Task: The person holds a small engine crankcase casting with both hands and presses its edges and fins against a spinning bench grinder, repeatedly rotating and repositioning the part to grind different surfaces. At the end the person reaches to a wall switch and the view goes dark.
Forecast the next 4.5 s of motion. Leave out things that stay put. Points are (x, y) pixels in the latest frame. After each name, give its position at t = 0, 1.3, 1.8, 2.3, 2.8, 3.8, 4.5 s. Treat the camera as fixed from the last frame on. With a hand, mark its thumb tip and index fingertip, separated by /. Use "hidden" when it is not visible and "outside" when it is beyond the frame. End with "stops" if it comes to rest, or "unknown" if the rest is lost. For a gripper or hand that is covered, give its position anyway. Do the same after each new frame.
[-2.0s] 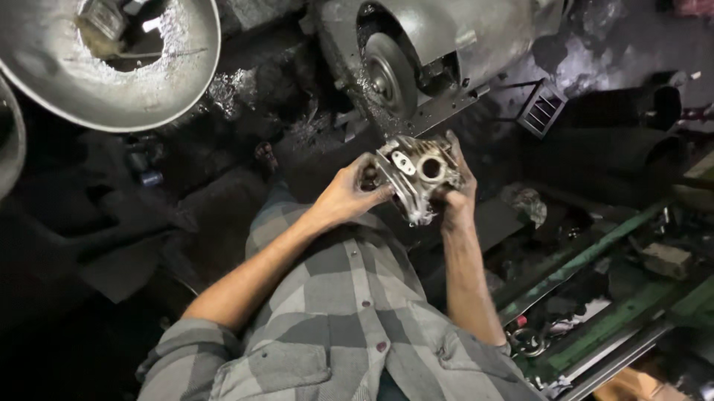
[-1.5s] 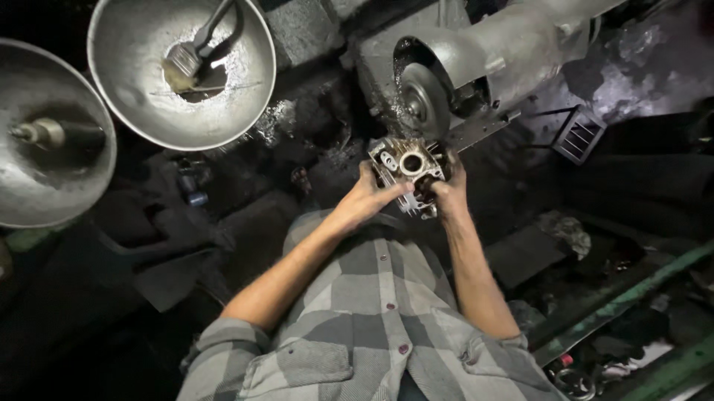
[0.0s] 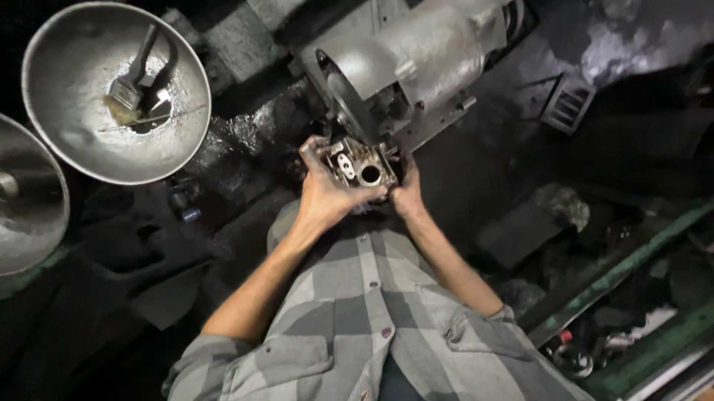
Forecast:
finned metal engine casting with pipe: (357, 169) (393, 174) (392, 172) (381, 190) (367, 176) (393, 176) (375, 175)
left hand: (379, 189)/(321, 141) (379, 167)/(386, 149) (372, 165)/(389, 146) (370, 222)/(365, 164) (363, 183)/(337, 162) (393, 184)/(353, 158) (374, 189)/(360, 156)
right hand: (374, 182)/(391, 137) (395, 176)/(424, 144) (393, 188)/(419, 148) (388, 200)/(413, 161) (396, 181)/(390, 148) (414, 180)/(407, 144) (392, 182)/(397, 140)

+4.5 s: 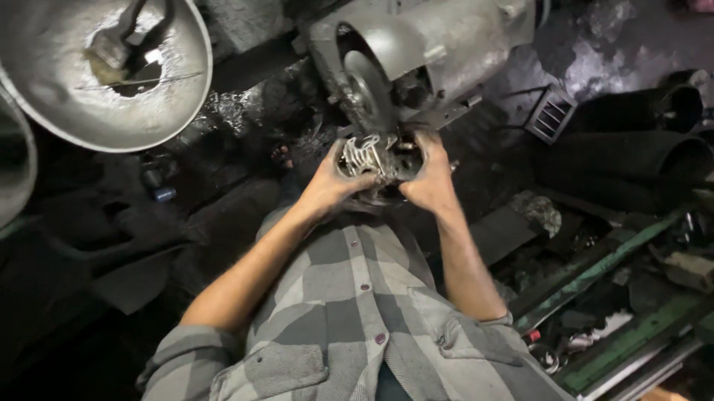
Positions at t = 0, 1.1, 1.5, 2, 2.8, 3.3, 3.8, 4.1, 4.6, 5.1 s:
finned metal engine casting with pipe: (379, 164) (436, 179) (379, 180) (380, 181) (399, 162) (417, 187) (383, 193) (374, 175) (415, 161) (399, 166)
left hand: (378, 178)/(365, 143) (393, 239)/(385, 152) (373, 223)/(353, 155) (385, 220)/(345, 159) (407, 186)/(369, 138) (407, 236)/(380, 146) (328, 220)/(308, 193) (293, 154)/(292, 174) (336, 105)/(342, 123) (313, 122)/(324, 140)
right hand: (395, 173)/(405, 130) (459, 212)/(465, 142) (402, 231)/(411, 173) (394, 208)/(394, 152) (413, 175)/(415, 142) (449, 234)/(470, 131) (413, 187)/(405, 161) (400, 197)/(400, 147) (445, 160)/(431, 149) (430, 157)/(415, 158)

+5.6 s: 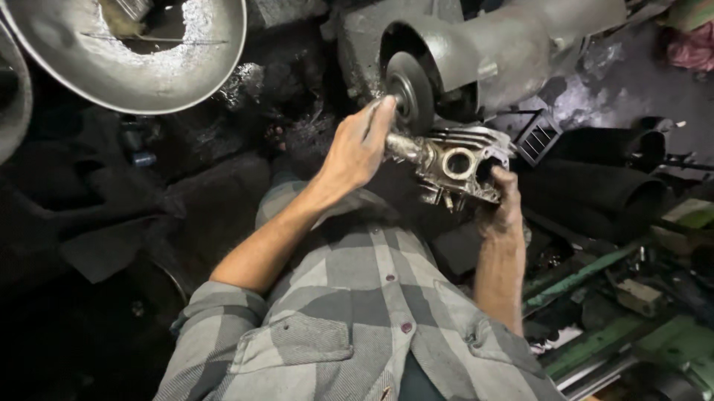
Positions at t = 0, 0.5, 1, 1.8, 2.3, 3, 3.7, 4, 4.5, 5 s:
finned metal engine casting with pipe: (461, 167) (381, 170) (418, 191) (437, 163) (470, 184) (429, 164) (428, 163) (450, 176) (433, 168) (447, 204)
left hand: (385, 108)/(391, 114) (294, 126)/(307, 143) (329, 137)/(342, 157) (359, 81)/(376, 97) (391, 170)/(400, 135) (383, 129)/(383, 106) (376, 124)/(374, 108) (376, 161)/(379, 150) (369, 120)/(370, 118) (398, 199)/(402, 159)
right hand: (496, 169)/(480, 157) (421, 170)/(408, 166) (440, 220)/(444, 155) (469, 181)/(487, 145) (496, 211)/(511, 166) (460, 138)/(434, 133) (462, 140)/(436, 144) (498, 164)/(466, 153) (470, 164)/(449, 150) (474, 227)/(474, 192)

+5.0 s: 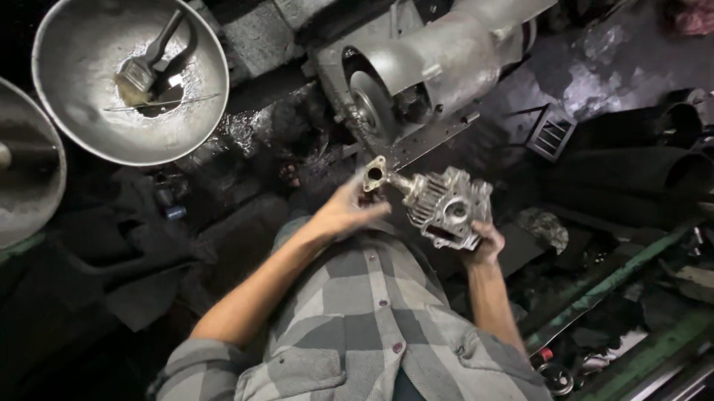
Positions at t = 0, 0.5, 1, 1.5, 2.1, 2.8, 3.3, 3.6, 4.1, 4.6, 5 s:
finned metal engine casting with pipe: (446, 207) (459, 196) (448, 189) (434, 191) (427, 194) (417, 207) (411, 205) (407, 210) (450, 233) (424, 211) (416, 207)
left hand: (387, 206)/(388, 169) (438, 159)/(461, 150) (425, 149)/(441, 150) (411, 171)/(403, 158) (405, 163)/(386, 148) (407, 165)/(390, 144) (403, 162)/(385, 142) (400, 170)/(374, 154) (453, 214)/(436, 172) (426, 175)/(420, 172) (409, 160)/(407, 158)
right hand: (477, 226)/(473, 192) (450, 234)/(499, 197) (449, 222)/(482, 176) (456, 201)/(445, 190) (454, 201)/(431, 201) (450, 211)/(428, 210) (448, 211)/(426, 206) (440, 214)/(417, 212) (465, 223)/(438, 215) (452, 212)/(449, 195) (435, 202)/(437, 189)

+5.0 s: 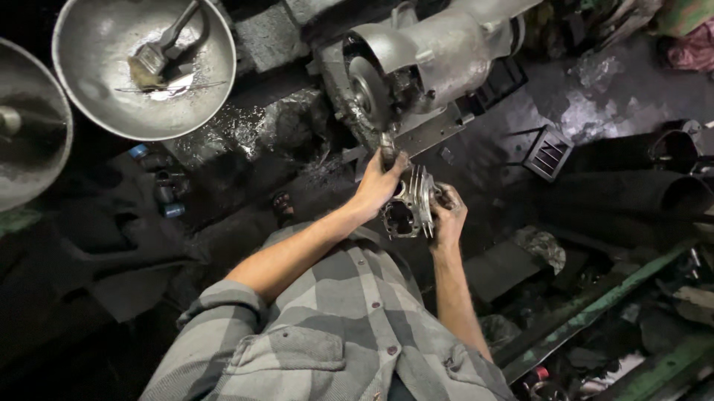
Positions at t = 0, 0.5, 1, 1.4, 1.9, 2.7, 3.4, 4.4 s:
finned metal engine casting with pipe: (409, 203) (386, 197) (404, 205) (407, 209) (413, 209) (402, 211) (406, 212) (384, 192)
left hand: (404, 154)/(403, 154) (383, 156)/(379, 144) (389, 158)/(385, 148) (404, 166)/(402, 150) (403, 177)/(407, 164) (392, 170)/(393, 164) (403, 166)/(405, 163) (365, 157)/(370, 141)
right hand: (429, 199)/(431, 186) (407, 197)/(407, 178) (423, 202)/(417, 183) (425, 209)/(432, 194) (429, 214)/(443, 199) (424, 213)/(427, 194) (429, 216)/(435, 196) (398, 194)/(412, 179)

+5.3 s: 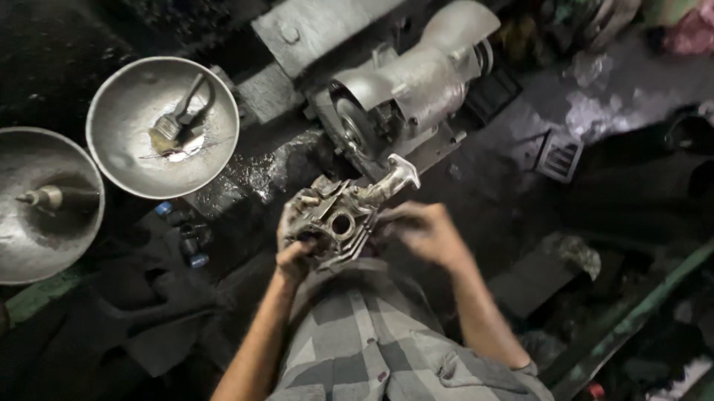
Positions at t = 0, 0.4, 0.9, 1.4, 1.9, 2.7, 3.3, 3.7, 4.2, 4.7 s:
finned metal engine casting with pipe: (338, 223) (329, 216) (338, 194) (310, 174) (324, 183) (345, 226) (330, 213) (329, 204) (324, 212) (336, 194)
left hand: (306, 248)/(310, 197) (310, 220)/(323, 208) (320, 188)/(341, 176) (297, 196)/(281, 137) (317, 214)/(286, 152) (331, 275)/(277, 209) (295, 208)/(300, 201) (337, 226)/(310, 196) (327, 249)/(315, 212) (314, 244)/(320, 203)
right hand: (397, 230)/(384, 215) (399, 183)/(396, 185) (390, 167)/(390, 176) (396, 169)/(392, 164) (400, 162)/(393, 151) (395, 238)/(359, 191) (396, 169)/(386, 175) (376, 157)/(362, 161) (376, 155)/(360, 154) (387, 158)/(375, 159)

